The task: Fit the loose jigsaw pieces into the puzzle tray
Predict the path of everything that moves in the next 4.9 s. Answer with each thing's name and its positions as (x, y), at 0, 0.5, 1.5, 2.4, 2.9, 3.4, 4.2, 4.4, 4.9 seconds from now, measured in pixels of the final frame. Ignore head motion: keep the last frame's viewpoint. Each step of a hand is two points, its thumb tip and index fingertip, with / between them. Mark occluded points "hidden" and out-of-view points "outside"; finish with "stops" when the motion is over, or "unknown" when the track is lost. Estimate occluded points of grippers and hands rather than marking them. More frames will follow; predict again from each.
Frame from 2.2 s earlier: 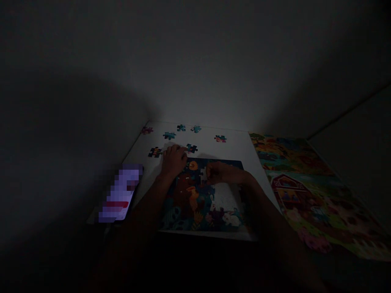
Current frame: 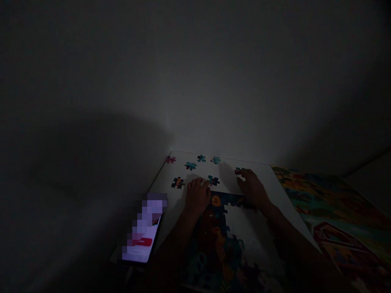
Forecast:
teal jigsaw piece with dark patches: (202, 158) (202, 156) (233, 216) (233, 218) (233, 217) (233, 217) (238, 222) (238, 221) (236, 201)
right hand: (238, 177)/(234, 172) (201, 163)/(200, 157) (234, 225)/(230, 220) (233, 226)/(229, 220) (233, 225)/(228, 220) (234, 225)/(228, 220) (237, 227)/(239, 221) (238, 230)/(238, 223) (241, 204)/(239, 195)

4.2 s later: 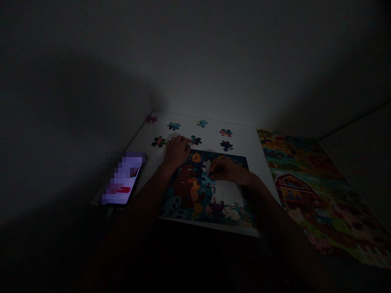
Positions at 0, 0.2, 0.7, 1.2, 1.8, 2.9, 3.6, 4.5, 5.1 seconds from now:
teal jigsaw piece with dark patches: (212, 174) (212, 174) (213, 158) (211, 138) (209, 136) stops
light teal jigsaw piece: (174, 126) (174, 126) (174, 126) (174, 126) (174, 126) (174, 126) (174, 128) (209, 149) (206, 153)
left hand: (188, 146)/(191, 143) (188, 146)/(191, 143) (187, 146)/(190, 142) (187, 147)/(191, 143) (192, 151)/(192, 147) (196, 154)/(197, 144) (194, 151)/(195, 145) (202, 145)/(200, 152) (204, 146)/(202, 152)
right hand: (210, 178)/(213, 173) (211, 180)/(212, 175) (217, 159)/(218, 153) (214, 138)/(213, 135) (165, 126)/(164, 122) (159, 160)/(156, 151) (173, 135)/(178, 126) (209, 148)/(215, 145) (209, 153)/(215, 151)

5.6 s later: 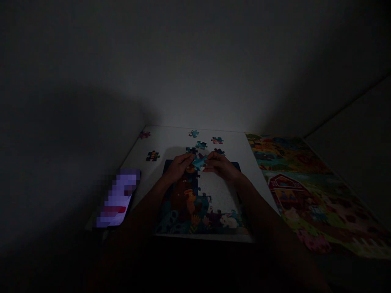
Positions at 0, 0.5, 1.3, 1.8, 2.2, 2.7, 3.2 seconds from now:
light teal jigsaw piece: (199, 162) (199, 163) (202, 183) (202, 183) (203, 183) (215, 158) (203, 175)
right hand: (205, 162)/(208, 160) (204, 165)/(207, 161) (206, 189)/(202, 178) (207, 189)/(203, 182) (208, 189)/(203, 182) (218, 159)/(217, 149) (208, 178)/(209, 170)

